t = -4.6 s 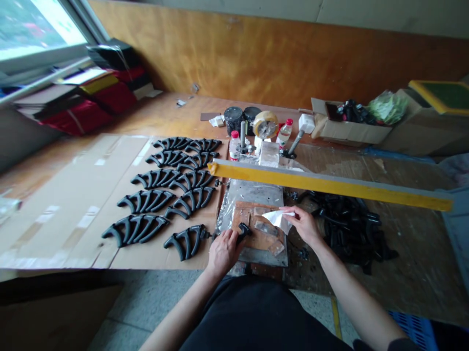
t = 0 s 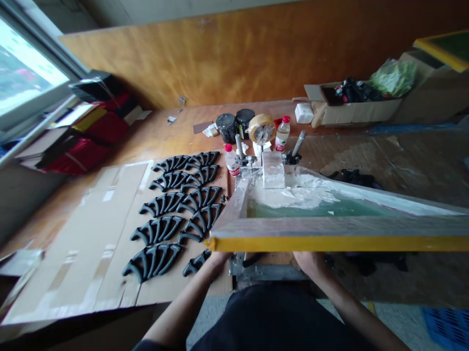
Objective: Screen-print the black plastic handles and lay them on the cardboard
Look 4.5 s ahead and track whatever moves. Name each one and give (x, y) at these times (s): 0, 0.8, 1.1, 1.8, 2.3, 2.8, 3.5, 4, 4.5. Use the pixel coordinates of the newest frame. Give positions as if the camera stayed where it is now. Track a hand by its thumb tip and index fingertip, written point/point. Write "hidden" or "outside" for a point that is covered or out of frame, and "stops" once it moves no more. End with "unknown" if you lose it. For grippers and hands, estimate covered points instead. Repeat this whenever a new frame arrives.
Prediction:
yellow-edged screen printing frame: (315, 210) (315, 210) (315, 210) (315, 210) (315, 210) (315, 210) (315, 210) (322, 207) (292, 244)
white tissue: hidden (255, 238) (256, 238) (327, 179) (295, 164) (295, 164) hidden hidden hidden
black plastic handle: (251, 259) hidden hidden (259, 252) (273, 247) (288, 242) hidden hidden hidden
black plastic handle: hidden hidden hidden hidden hidden hidden (324, 241) (272, 248) hidden
left hand: (242, 235)/(239, 228) (251, 262)/(254, 255) (251, 262)/(254, 255) (252, 260)/(255, 252) (246, 263)/(246, 261) (287, 250)/(285, 242) (262, 252)/(264, 247) (223, 212)/(225, 204) (242, 247)/(248, 239)
right hand: (287, 240)/(283, 239) (266, 260)/(250, 247) (269, 260)/(252, 247) (329, 179)/(321, 180) (323, 183)/(328, 182) (335, 215)/(330, 205) (306, 224)/(304, 219) (275, 236)/(271, 233) (319, 211)/(317, 207)

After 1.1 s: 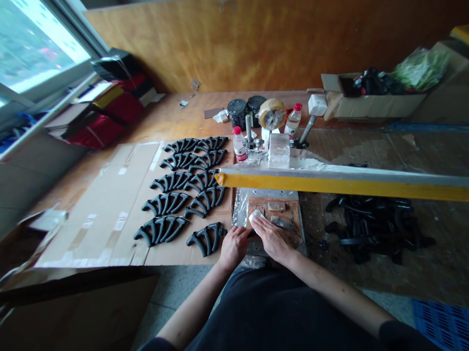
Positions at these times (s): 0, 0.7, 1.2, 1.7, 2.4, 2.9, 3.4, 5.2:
yellow-edged screen printing frame: (322, 178) (322, 178) (322, 178) (322, 178) (322, 178) (322, 177) (289, 221) (324, 181)
white tissue: (256, 217) (332, 169) (301, 154) (301, 154) hidden hidden hidden hidden
black plastic handle: hidden (257, 230) (271, 226) (286, 222) hidden hidden hidden hidden
black plastic handle: hidden hidden hidden hidden (323, 213) (271, 219) hidden (279, 219)
left hand: (250, 237)/(253, 232) (251, 235)/(254, 229) (245, 239)/(245, 238) (285, 229)/(284, 222) (260, 226)/(263, 223) (229, 181)/(230, 177) (243, 215)/(249, 212) (234, 171)/(243, 165)
right hand: (266, 236)/(252, 224) (334, 167)/(325, 169) (327, 174)/(333, 174) (335, 205)/(332, 195) (305, 206)/(304, 203) (274, 216)/(271, 214) (319, 195)/(318, 193) (286, 211)/(291, 210)

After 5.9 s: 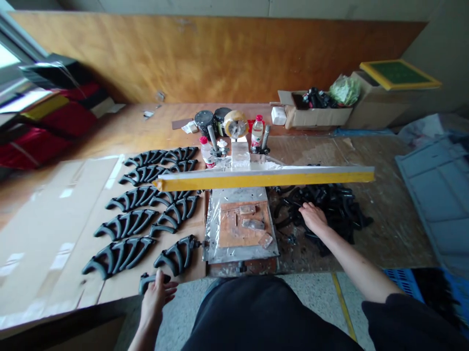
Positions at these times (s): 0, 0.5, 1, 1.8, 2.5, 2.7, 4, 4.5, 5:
yellow-edged screen printing frame: (260, 175) (260, 175) (247, 223) (248, 219) (250, 221) (265, 179) (263, 174) stops
white tissue: hidden hidden hidden hidden hidden hidden (266, 160) (266, 154) (292, 168)
ink-covered squeegee: (240, 156) (240, 156) (240, 156) (249, 231) (242, 156) stops
black plastic handle: (152, 280) (159, 264) stops
black plastic handle: hidden (248, 222) hidden hidden hidden (238, 223) hidden hidden (235, 227)
left hand: (167, 266)/(173, 274) (178, 226)/(180, 236) (203, 214)/(214, 210) (219, 227)/(218, 220) (206, 217)/(215, 212) (184, 178)/(204, 175) unknown
right hand: (303, 211)/(298, 213) (255, 219)/(247, 214) unknown

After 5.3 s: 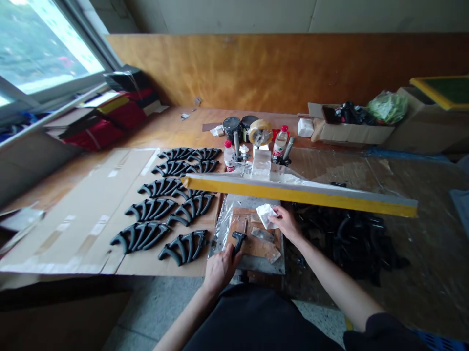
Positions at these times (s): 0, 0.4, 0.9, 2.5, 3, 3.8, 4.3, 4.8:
yellow-edged screen printing frame: (286, 189) (286, 189) (286, 189) (286, 189) (286, 189) (286, 189) (285, 187) (263, 232)
white tissue: (266, 214) (259, 215) (230, 229) (268, 219) (289, 169) hidden hidden hidden
right hand: (270, 217)/(269, 211) (259, 217)/(261, 216) (235, 236)/(238, 236) (263, 206)/(263, 209) (328, 197)/(326, 193) (334, 219)/(334, 216) (261, 231)/(251, 225) unknown

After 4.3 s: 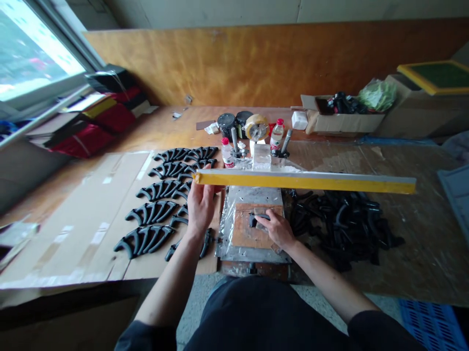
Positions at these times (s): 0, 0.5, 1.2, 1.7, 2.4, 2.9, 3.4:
yellow-edged screen printing frame: (289, 177) (270, 223) (265, 220) (266, 220) (300, 178) (283, 165) (283, 165)
ink-covered squeegee: (262, 157) (262, 157) (259, 233) (260, 216) (259, 153) stops
black plastic handle: (259, 220) hidden hidden hidden (259, 219) (205, 255) hidden
left hand: (212, 182)/(217, 176) (224, 218)/(231, 216) (233, 230)/(232, 219) (234, 230)/(232, 219) (215, 182)/(227, 175) (193, 249)/(203, 254) (176, 259)/(181, 274)

